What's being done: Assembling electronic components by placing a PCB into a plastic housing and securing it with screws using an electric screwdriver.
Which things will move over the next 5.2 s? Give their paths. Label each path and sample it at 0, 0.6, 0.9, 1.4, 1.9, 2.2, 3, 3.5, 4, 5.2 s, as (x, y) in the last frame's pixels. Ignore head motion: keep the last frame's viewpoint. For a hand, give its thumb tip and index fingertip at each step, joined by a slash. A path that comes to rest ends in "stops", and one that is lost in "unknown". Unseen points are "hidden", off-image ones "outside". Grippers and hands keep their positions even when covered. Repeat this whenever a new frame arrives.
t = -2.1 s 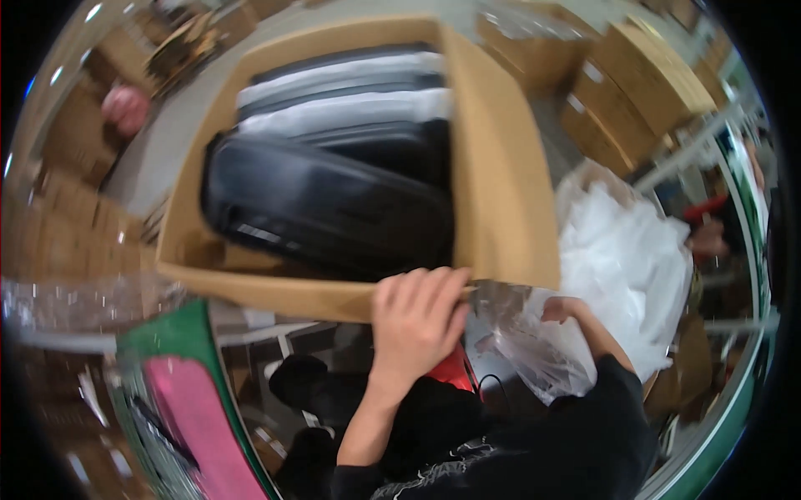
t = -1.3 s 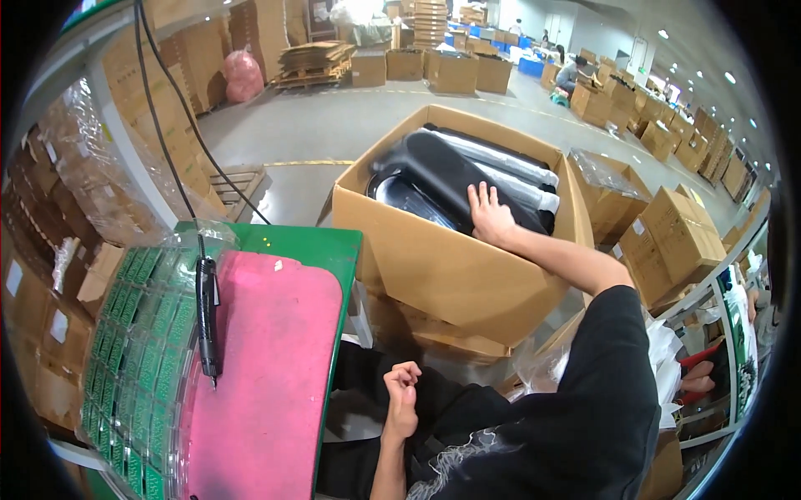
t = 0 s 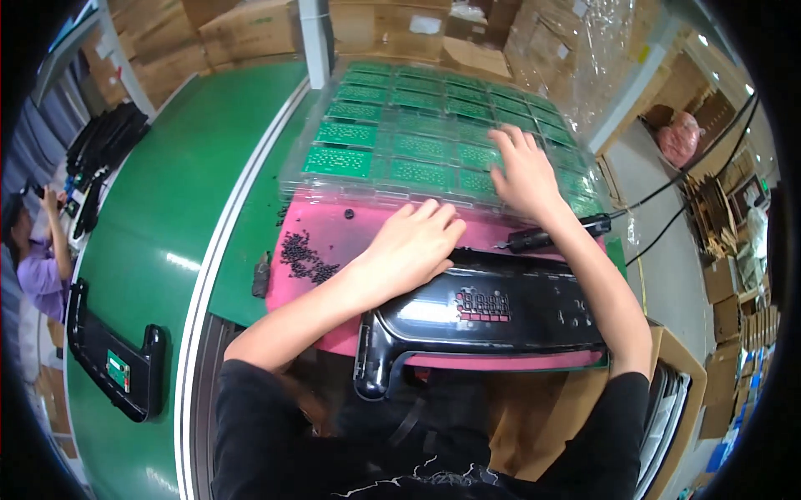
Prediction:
black plastic housing: (482, 306) (460, 309) stops
green circuit board: hidden (468, 127) (485, 239) (480, 284) (466, 302) (464, 297) (461, 295) (458, 286) stops
black electric screwdriver: (557, 234) (557, 234) (557, 234) (557, 234) (557, 234) (557, 234) (557, 234) (557, 234) (538, 202) (470, 240)
left hand: (448, 264)/(449, 238) (440, 234)/(449, 205) (432, 245)/(457, 199) (431, 298)/(451, 250) (419, 324)/(431, 279) (420, 318)/(431, 274) (426, 318)/(434, 275) (352, 249)/(349, 209) (316, 256)/(320, 244) (425, 271)/(430, 258)
right hand: (499, 169)/(497, 141) (489, 135)/(482, 122) (505, 234)/(502, 218) (516, 323)/(534, 275) (498, 334)/(507, 290) (495, 325)/(503, 285) (497, 323)/(504, 284) (581, 259)/(596, 226) (580, 188)/(612, 177) (585, 299)/(581, 244)

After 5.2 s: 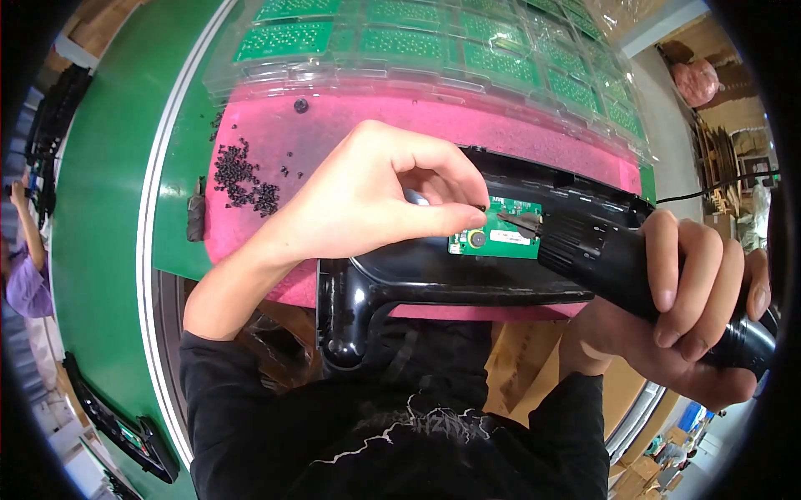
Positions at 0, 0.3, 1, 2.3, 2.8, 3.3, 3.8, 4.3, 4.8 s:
black electric screwdriver: (645, 281) (653, 294) (644, 293) (645, 268) (660, 241) (651, 224) (641, 273) (612, 292) (619, 233)
small black screws: (482, 210) (492, 225) (493, 249) hidden hidden hidden hidden hidden hidden
left hand: (465, 227)/(472, 204) (475, 237)/(483, 218) (483, 243)/(490, 230) (470, 225)/(478, 210) (440, 230)/(479, 220) (426, 230)/(466, 222) (474, 246)/(503, 219) (472, 251)/(501, 230) (456, 166)/(453, 161)
right hand: (722, 400)/(746, 305) (721, 413)/(744, 314) (708, 392)/(721, 299) (700, 385)/(716, 268) (705, 250)/(668, 195) (685, 228)/(646, 180) (733, 344)/(725, 254) (713, 384)/(731, 275) (706, 252)/(636, 156)

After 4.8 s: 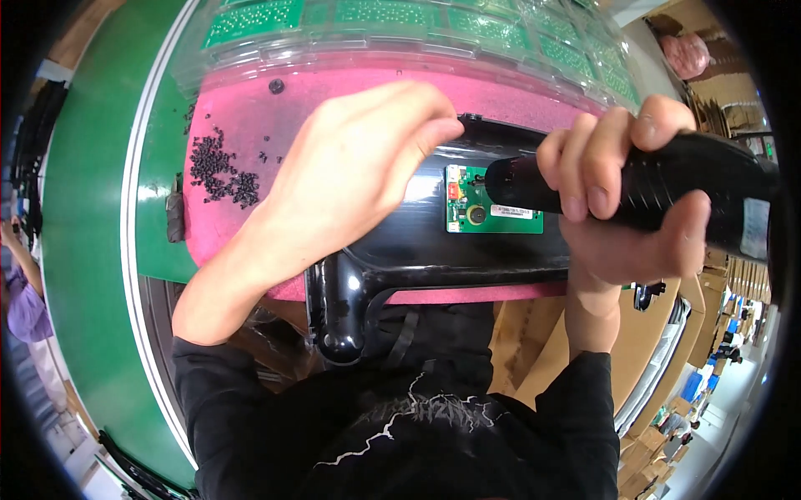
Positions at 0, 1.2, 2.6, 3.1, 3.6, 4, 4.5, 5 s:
black electric screwdriver: (632, 187) (636, 248) (619, 222) (632, 247) (673, 233) (665, 229) (669, 221) (640, 141)
left hand: (440, 127)/(437, 121) (454, 209)/(469, 186) (445, 189)/(452, 172) (464, 223)/(462, 200) (422, 227)/(464, 172) (419, 223)/(465, 175) (423, 220)/(467, 175) (404, 153)/(425, 107)
right hand: (726, 212)/(641, 106) (736, 384)/(739, 237) (621, 314)/(544, 157) (732, 382)/(739, 252) (735, 269)/(695, 191) (713, 254)/(662, 175) (689, 320)/(650, 195) (683, 142)/(667, 141)

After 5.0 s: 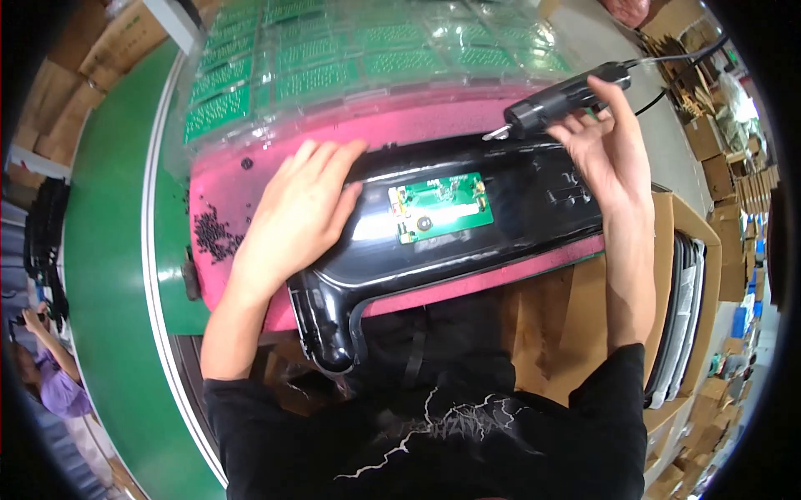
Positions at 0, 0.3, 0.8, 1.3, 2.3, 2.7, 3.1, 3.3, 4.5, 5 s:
black plastic housing: (438, 219) (462, 215) (494, 239) (454, 138) (92, 411) stops
black plastic housing: hidden hidden hidden hidden hidden (658, 308) (643, 313) (700, 292) (525, 222) (525, 222)
green circuit board: (441, 207) (440, 215) (444, 260) (359, 321) (102, 417) stops
left hand: (352, 188)/(357, 147) (354, 184)/(349, 164) (351, 227)/(340, 221) (235, 359)/(220, 349) (109, 347)/(93, 350) (120, 217)/(104, 178) (257, 157)/(266, 124) (383, 144)/(389, 155) (431, 166)/(435, 57) (423, 178)/(387, 69)
right hand: (599, 79)/(586, 87) (692, 268)/(725, 160) unknown

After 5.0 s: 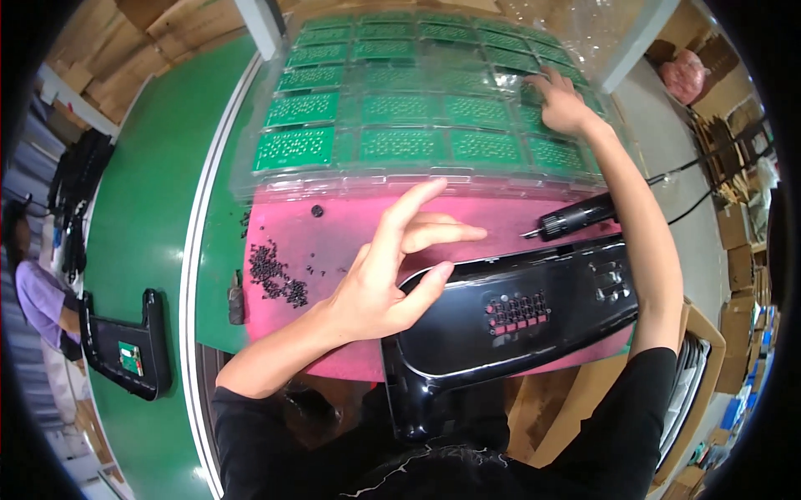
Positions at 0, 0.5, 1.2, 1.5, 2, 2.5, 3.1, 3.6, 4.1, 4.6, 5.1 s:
black plastic housing: (513, 315) (513, 315) (494, 309) (465, 290) stops
green circuit board: hidden hidden (525, 154) (498, 275) (490, 342) (468, 304) (469, 298) (468, 298) (462, 280) stops
black electric screwdriver: (582, 215) (582, 215) (582, 215) (582, 215) (582, 215) (582, 215) (582, 215) (582, 215) (582, 215) (605, 195) (601, 230)
left hand: (439, 265)/(434, 175) (440, 263)/(433, 185) (392, 264)/(418, 242) (438, 292)/(471, 237) (430, 352)/(459, 295) (420, 333)/(433, 280) (420, 330)/(433, 277) (423, 327)/(435, 278) (390, 249)/(387, 211) (297, 246)/(295, 234) (337, 250)/(348, 242)
right hand: (548, 102)/(535, 76) (517, 81)/(519, 64) (559, 152)/(543, 135) (544, 267)/(519, 250) (540, 358)/(557, 321) (511, 327)/(523, 285) (511, 322)/(521, 281) (511, 318)/(522, 278) (577, 281)/(592, 232) (648, 180)/(666, 167) (670, 217)/(630, 174)

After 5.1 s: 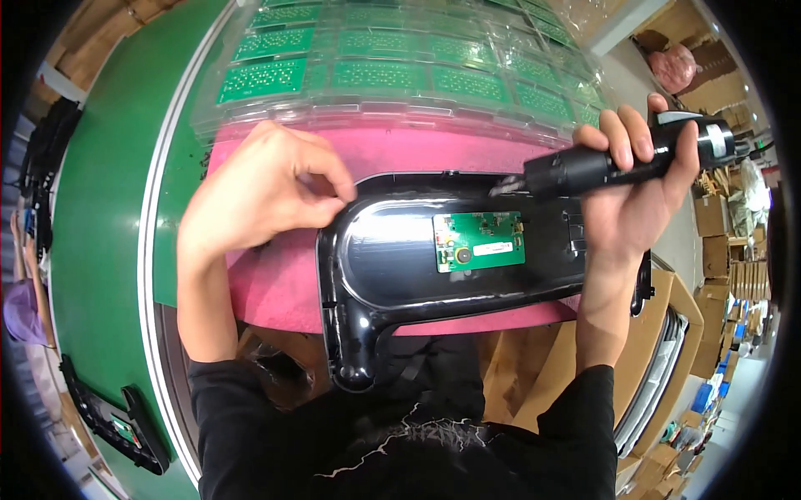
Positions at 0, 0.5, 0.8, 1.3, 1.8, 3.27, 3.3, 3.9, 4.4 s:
green circuit board: (479, 241) (479, 241) (479, 241) (479, 241) (479, 241) (475, 227) (474, 226) (467, 218) (467, 218)
black electric screwdriver: (626, 159) (589, 224) (596, 234) (581, 227) (598, 228) (606, 178) (606, 178) (581, 250) (571, 242)
small black screws: hidden (448, 224) (454, 226) (447, 223) hidden hidden hidden (447, 244) (443, 240)
left hand: (332, 202)/(345, 191) (434, 218)/(436, 212) (439, 233)/(453, 198) (441, 236)/(455, 204) (445, 248)/(444, 231) (427, 249)/(423, 234) (427, 247)/(423, 234) (446, 260)/(439, 233) (441, 257)/(424, 238)
right hand: (695, 135)/(656, 95) (716, 243)/(670, 148) (714, 301)/(700, 193) (698, 285)/(657, 158) (694, 249)/(650, 173) (595, 161)/(576, 134) (595, 160)/(576, 133) (691, 320)/(685, 226) (678, 334)/(668, 218)

